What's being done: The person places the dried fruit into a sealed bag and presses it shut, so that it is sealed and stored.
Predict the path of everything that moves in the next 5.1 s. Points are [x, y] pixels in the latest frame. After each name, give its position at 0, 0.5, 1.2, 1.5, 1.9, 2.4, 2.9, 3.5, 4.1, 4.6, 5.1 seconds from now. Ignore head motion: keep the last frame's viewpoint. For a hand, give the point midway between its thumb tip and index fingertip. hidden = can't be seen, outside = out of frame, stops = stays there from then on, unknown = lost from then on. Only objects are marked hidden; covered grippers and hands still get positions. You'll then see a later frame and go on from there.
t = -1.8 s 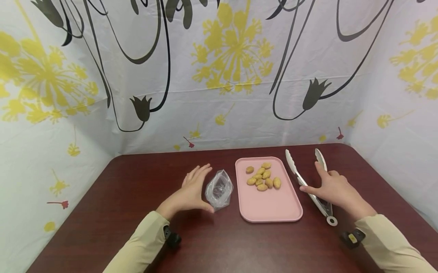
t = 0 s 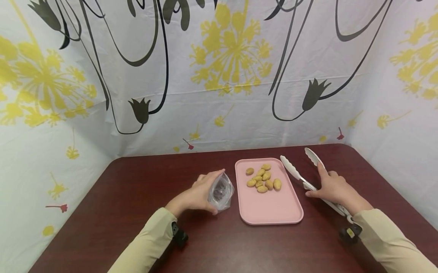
metal tongs: [317, 188] [317, 188] [317, 186] [320, 188] [324, 190] [323, 193] [319, 198] [320, 195] [317, 193] [318, 192] [312, 192]
tan almond in shell: [277, 184] [277, 184] [277, 184] [277, 184] [277, 184] [277, 184] [277, 184] [277, 183] [276, 180] [276, 178] [268, 177]
right hand: [318, 178] [323, 178] [324, 185] [325, 185] [327, 188] [325, 192] [320, 197] [322, 195] [319, 193] [320, 193] [313, 192]

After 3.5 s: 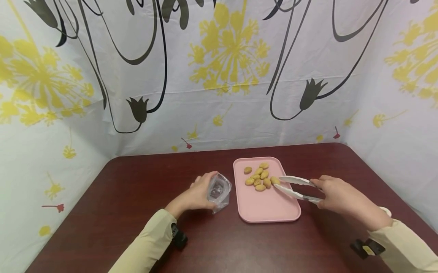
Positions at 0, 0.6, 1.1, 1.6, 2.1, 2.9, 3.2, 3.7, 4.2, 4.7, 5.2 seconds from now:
metal tongs: [317, 193] [314, 191] [315, 190] [309, 190] [289, 190] [256, 193] [256, 193] [264, 192] [272, 192] [282, 193] [294, 192]
tan almond in shell: [275, 181] [274, 178] [274, 177] [266, 176] [247, 177] [218, 185] [216, 193] stops
right hand: [319, 193] [316, 191] [317, 191] [311, 190] [291, 191] [260, 194] [258, 193] [267, 191] [274, 192] [284, 194] [295, 193]

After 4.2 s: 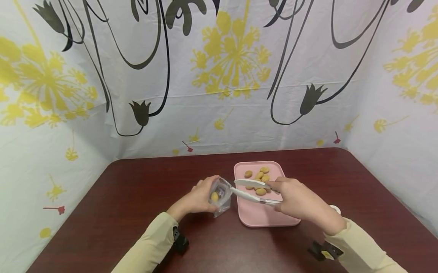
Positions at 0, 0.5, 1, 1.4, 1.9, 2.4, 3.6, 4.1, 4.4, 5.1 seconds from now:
metal tongs: [272, 195] [283, 196] [294, 195] [301, 197] [304, 199] [302, 197] [293, 195] [271, 193] [260, 194] [265, 194]
tan almond in shell: [268, 186] [268, 186] [268, 186] [268, 186] [268, 186] [268, 185] [254, 181] [232, 182] [221, 185] [219, 190]
right hand: [275, 195] [285, 198] [296, 197] [305, 198] [309, 200] [307, 200] [295, 196] [274, 194] [263, 194] [268, 194]

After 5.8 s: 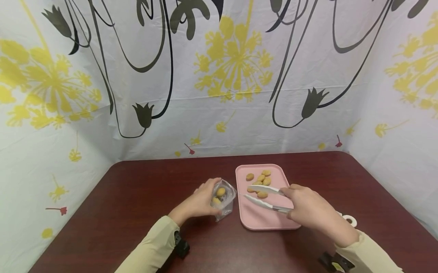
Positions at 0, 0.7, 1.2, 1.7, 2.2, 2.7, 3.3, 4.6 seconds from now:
metal tongs: [286, 202] [300, 205] [302, 205] [298, 205] [298, 206] [294, 203] [277, 198] [273, 198]
tan almond in shell: [262, 195] [262, 195] [262, 195] [262, 195] [261, 195] [254, 191] [236, 188] [220, 199]
right hand: [288, 203] [303, 206] [306, 207] [302, 208] [302, 207] [297, 203] [279, 200] [276, 198]

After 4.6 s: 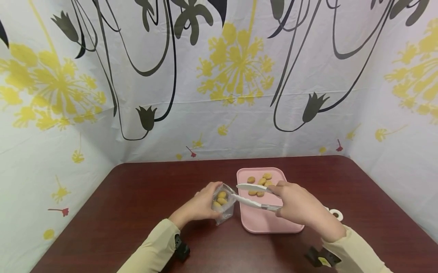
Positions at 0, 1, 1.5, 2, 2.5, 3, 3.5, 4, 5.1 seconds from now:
metal tongs: [274, 200] [293, 206] [297, 205] [295, 204] [295, 204] [296, 203] [292, 200] [284, 196] [258, 194]
tan almond in shell: [260, 194] [260, 194] [260, 194] [260, 194] [263, 192] [263, 192] [257, 189] [248, 186] hidden
right hand: [277, 201] [298, 207] [302, 205] [300, 205] [301, 205] [300, 204] [297, 201] [286, 198] [263, 195]

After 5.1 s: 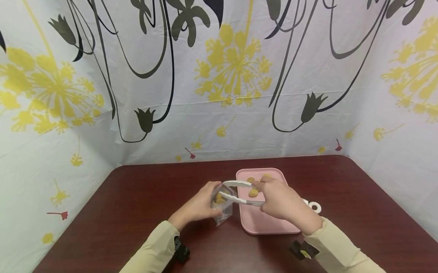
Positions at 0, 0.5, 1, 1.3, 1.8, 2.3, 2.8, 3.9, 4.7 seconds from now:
metal tongs: [257, 195] [270, 194] [279, 197] [285, 199] [288, 201] [288, 202] [284, 202] [265, 194] [255, 196]
tan almond in shell: [253, 193] [253, 193] [253, 193] [253, 193] [253, 193] [253, 193] [252, 194] [229, 188] [216, 198]
right hand: [262, 195] [272, 194] [283, 198] [288, 201] [293, 203] [293, 206] [290, 206] [270, 198] [261, 198]

